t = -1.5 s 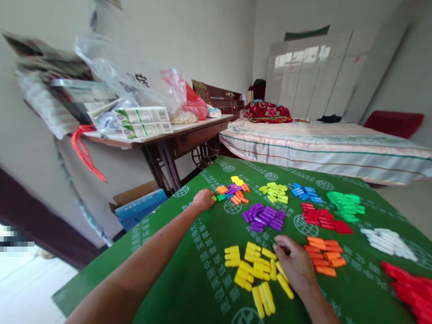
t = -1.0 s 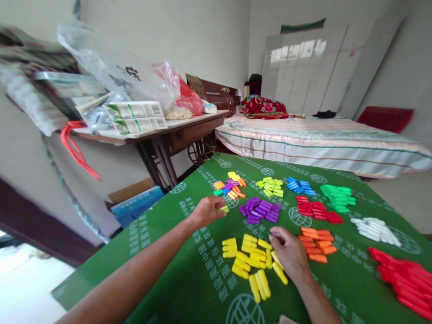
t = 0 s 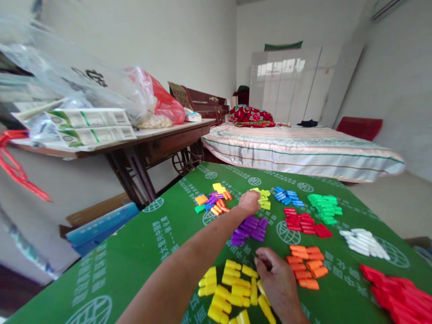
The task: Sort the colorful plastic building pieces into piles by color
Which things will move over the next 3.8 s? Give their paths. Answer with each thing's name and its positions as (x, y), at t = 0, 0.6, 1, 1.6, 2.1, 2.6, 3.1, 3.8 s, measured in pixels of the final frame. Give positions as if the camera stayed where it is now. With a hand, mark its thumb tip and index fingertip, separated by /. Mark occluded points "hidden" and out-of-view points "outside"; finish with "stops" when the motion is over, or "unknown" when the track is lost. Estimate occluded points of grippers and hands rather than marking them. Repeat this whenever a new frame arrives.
orange plastic piece: (201, 199) (201, 199) (202, 199) (202, 197) (265, 223) (319, 256) (316, 259) (316, 259)
left hand: (257, 205)/(258, 203) (221, 195)/(222, 194) (206, 196)/(203, 195) (205, 202)/(205, 200) (265, 232)/(266, 226) (318, 271)/(320, 260) (227, 201)/(229, 202) (218, 216)/(214, 215)

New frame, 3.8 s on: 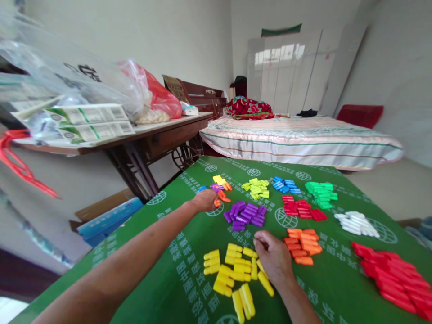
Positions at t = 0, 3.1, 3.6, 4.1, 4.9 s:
left hand: (218, 206)/(215, 205) (203, 197)/(200, 196) (206, 199)/(206, 197) (222, 200)/(228, 200) (223, 203)/(221, 204)
right hand: (257, 241)/(253, 241) (259, 234)/(256, 232) (258, 239)/(255, 237) stops

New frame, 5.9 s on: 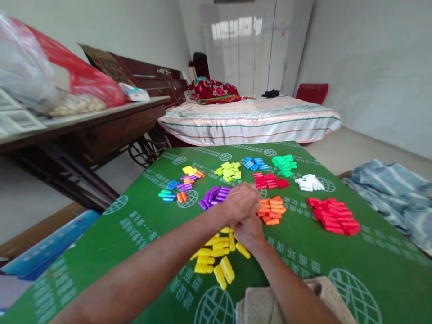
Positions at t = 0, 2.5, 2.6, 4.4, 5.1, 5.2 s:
orange plastic piece: (199, 175) (199, 175) (200, 176) (286, 220) stops

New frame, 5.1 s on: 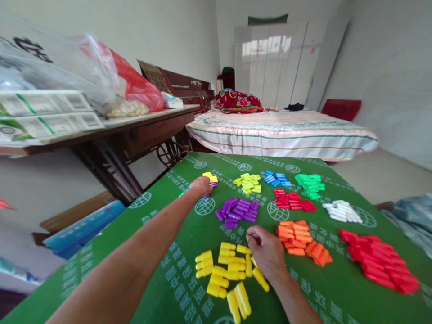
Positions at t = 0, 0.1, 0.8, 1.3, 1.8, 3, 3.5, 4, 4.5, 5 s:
orange plastic piece: hidden hidden (227, 213) (242, 231) (243, 239) (282, 230) (305, 228) (313, 231) (309, 234) (309, 234)
purple plastic piece: hidden hidden (234, 210) (249, 227) (255, 235) hidden hidden hidden (266, 248) (242, 241)
left hand: (211, 191)/(208, 187) (212, 191)/(208, 186) (226, 218)/(229, 208) (239, 234)/(242, 219) (238, 242)/(241, 232) (279, 243)/(282, 229) (300, 238)/(298, 230) (310, 238)/(305, 229) (269, 240)/(268, 236) (240, 211)/(238, 212)
right hand: (250, 237)/(247, 237) (250, 237)/(246, 237) (245, 229)/(247, 228) (246, 223)/(247, 223) (247, 232)/(255, 231) unknown

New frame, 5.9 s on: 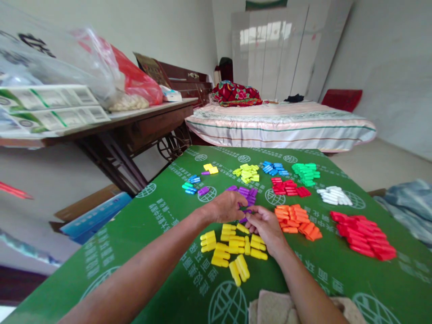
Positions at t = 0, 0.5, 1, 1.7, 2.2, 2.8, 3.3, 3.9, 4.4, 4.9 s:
purple plastic piece: (204, 191) (204, 191) (204, 191) (204, 191) (204, 191) (206, 188) (241, 198) hidden hidden hidden
small purple plastic piece: (205, 174) (205, 174) (205, 174) (205, 174) (205, 174) (205, 174) (205, 174) (208, 174) (210, 175) (238, 195)
right hand: (245, 213)/(245, 212) (251, 207)/(252, 206) (258, 207)/(261, 210) (255, 208)/(257, 210) (252, 210)/(255, 210) (249, 211)/(250, 214) (247, 211)/(249, 214) stops

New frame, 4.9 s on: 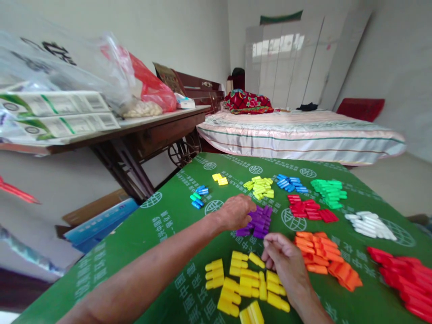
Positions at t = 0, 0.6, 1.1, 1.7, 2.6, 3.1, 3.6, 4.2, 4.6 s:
yellow plastic piece: (223, 181) (227, 182) (224, 189) (237, 265) (233, 265) (233, 265) hidden hidden hidden
yellow plastic piece: (217, 177) (217, 177) (217, 177) (217, 177) (220, 176) (233, 203) (242, 232) (258, 280) (258, 280)
left hand: (248, 218)/(250, 218) (224, 185)/(227, 181) (222, 193)/(225, 187) (240, 284)/(245, 270) (219, 180)/(220, 177) (235, 209)/(235, 206) (266, 319)/(259, 297) (192, 245)/(194, 241) (184, 233)/(187, 233)
right hand: (263, 239)/(262, 242) (263, 239)/(262, 243) (264, 239)/(263, 241) (263, 242)/(263, 244) (262, 239)/(261, 244) (263, 239)/(262, 242) (263, 247)/(262, 246) (260, 248)/(260, 247) (259, 246)/(259, 248)

